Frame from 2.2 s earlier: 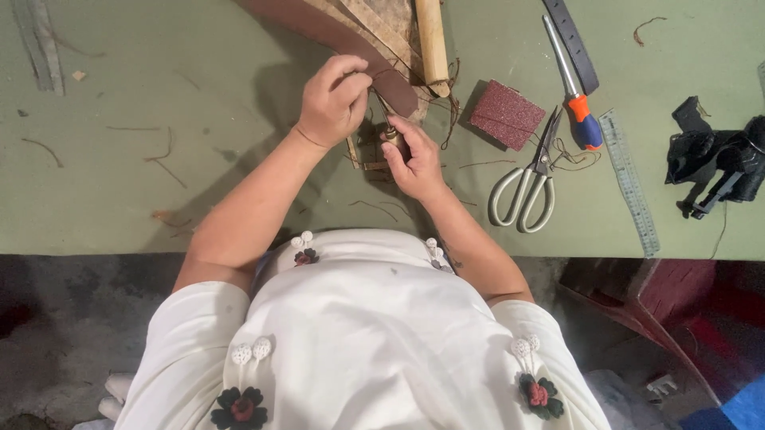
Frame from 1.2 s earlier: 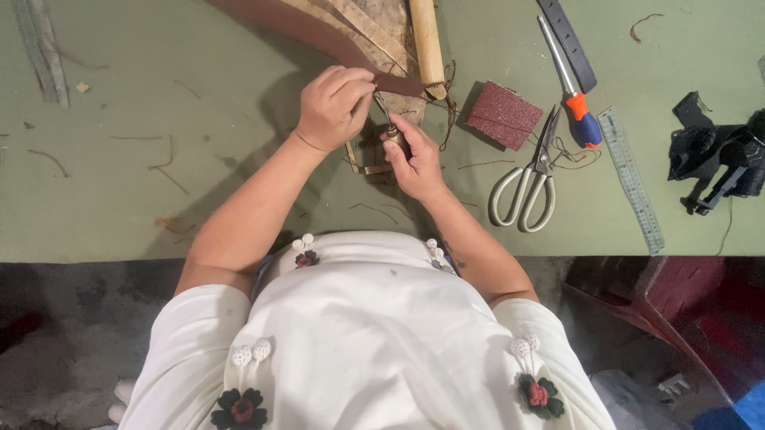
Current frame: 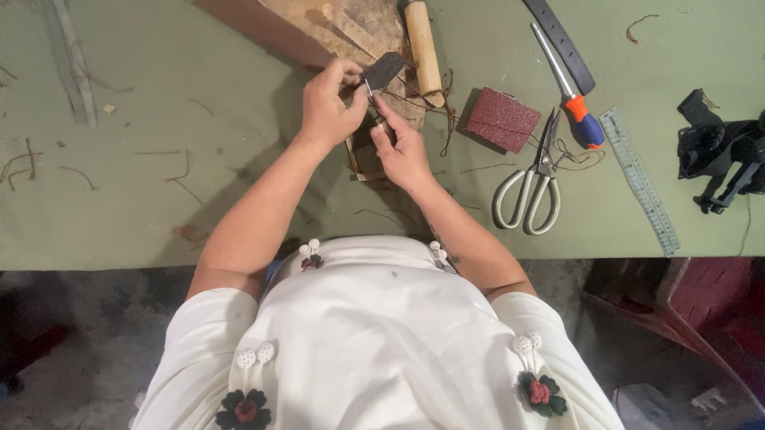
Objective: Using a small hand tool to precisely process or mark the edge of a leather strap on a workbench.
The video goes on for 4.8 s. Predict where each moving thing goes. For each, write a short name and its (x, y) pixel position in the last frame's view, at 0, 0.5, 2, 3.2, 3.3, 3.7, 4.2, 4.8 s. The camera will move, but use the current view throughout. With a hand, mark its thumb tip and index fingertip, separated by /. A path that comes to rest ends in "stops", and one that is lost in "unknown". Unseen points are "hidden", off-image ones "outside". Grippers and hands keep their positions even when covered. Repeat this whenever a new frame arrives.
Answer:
brown leather strap: (305, 48) (307, 49) (300, 163) (325, 139) (321, 141) (315, 145) (323, 142) (346, 143)
wooden-handled stitching awl: (382, 124) (381, 127) (392, 134) (398, 135) (398, 135) (397, 136) (398, 134) (407, 156)
brown stitching thread: (418, 104) (421, 104) (436, 127) (375, 92) (368, 101) (358, 65) (368, 93) (388, 86)
left hand: (361, 86)/(360, 79) (366, 79)/(367, 81) (372, 125)/(363, 120) (366, 109)/(370, 99) (354, 98)/(356, 97) (345, 77)/(344, 78) (363, 106)/(362, 105) (389, 96)/(392, 93)
right hand: (375, 130)/(376, 97) (374, 133)/(373, 100) (386, 131)/(382, 106) (388, 139)/(387, 113) (387, 138)/(386, 113) (389, 138)/(385, 112) (387, 137)/(386, 111) (395, 136)/(397, 108)

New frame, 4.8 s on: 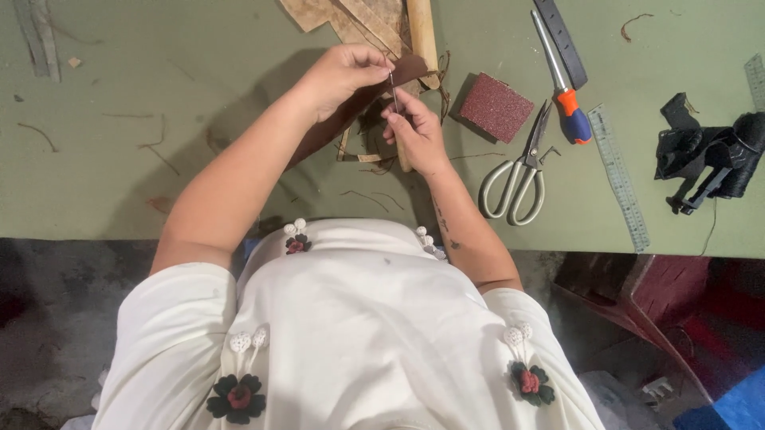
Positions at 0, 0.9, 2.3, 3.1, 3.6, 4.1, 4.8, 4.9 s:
brown leather strap: (339, 119) (366, 112) (353, 126) (343, 129) (336, 125) stops
brown stitching thread: (387, 62) (393, 63) (388, 65) (391, 78) (385, 64) (385, 65) hidden hidden
left hand: (388, 73)/(392, 70) (397, 68)/(388, 80) (390, 65)/(380, 71) (387, 93)/(388, 58) (386, 91)/(389, 73) (383, 90)/(382, 95) (380, 81)/(381, 84) (383, 83)/(386, 83)
right hand: (390, 116)/(394, 87) (394, 108)/(392, 93) (396, 124)/(389, 104) (397, 119)/(391, 99) (392, 119)/(388, 101) (391, 118)/(392, 103) (392, 115)/(389, 90) (392, 115)/(390, 90)

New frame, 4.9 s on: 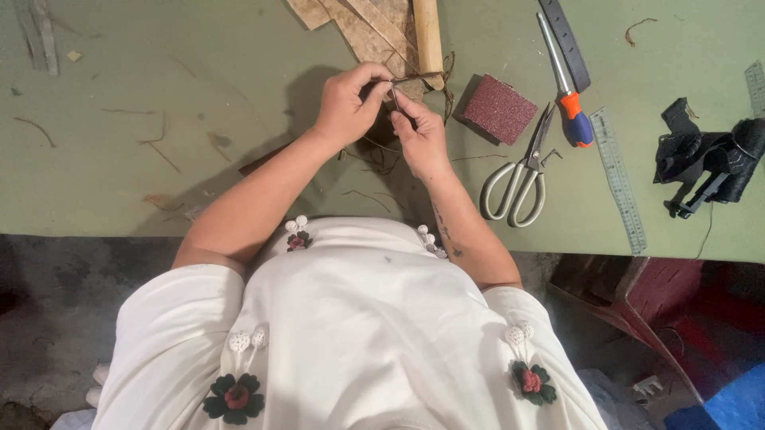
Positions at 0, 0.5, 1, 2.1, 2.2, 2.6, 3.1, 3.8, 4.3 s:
brown leather strap: (337, 119) (336, 119) (336, 119) (359, 115) (360, 114) (350, 116) (356, 112) (357, 117) (364, 118)
wooden-handled stitching awl: (405, 127) (401, 137) (399, 148) (406, 128) (408, 128) (409, 128) (421, 131) (424, 134) (428, 132)
left hand: (386, 83)/(390, 83) (381, 80)/(384, 83) (379, 80)/(377, 87) (383, 81)/(388, 82) (386, 80)/(390, 81) (392, 92)/(394, 102) (395, 79)/(399, 84) (399, 89)/(392, 97) (408, 89)/(401, 99)
right hand: (394, 114)/(392, 90) (392, 118)/(385, 88) (388, 122)/(380, 89) (395, 107)/(385, 103) (397, 107)/(388, 103) (399, 105)/(393, 115) (408, 108)/(396, 106) (410, 102)/(404, 123) (421, 104)/(408, 107)

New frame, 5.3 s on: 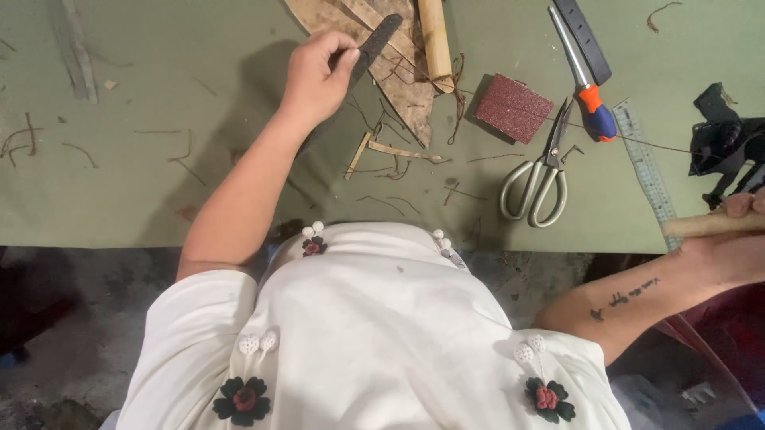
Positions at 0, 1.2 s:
wooden-handled stitching awl: (710, 225) (628, 232)
brown stitching thread: (586, 129) (480, 135)
right hand: outside (681, 235)/(664, 222)

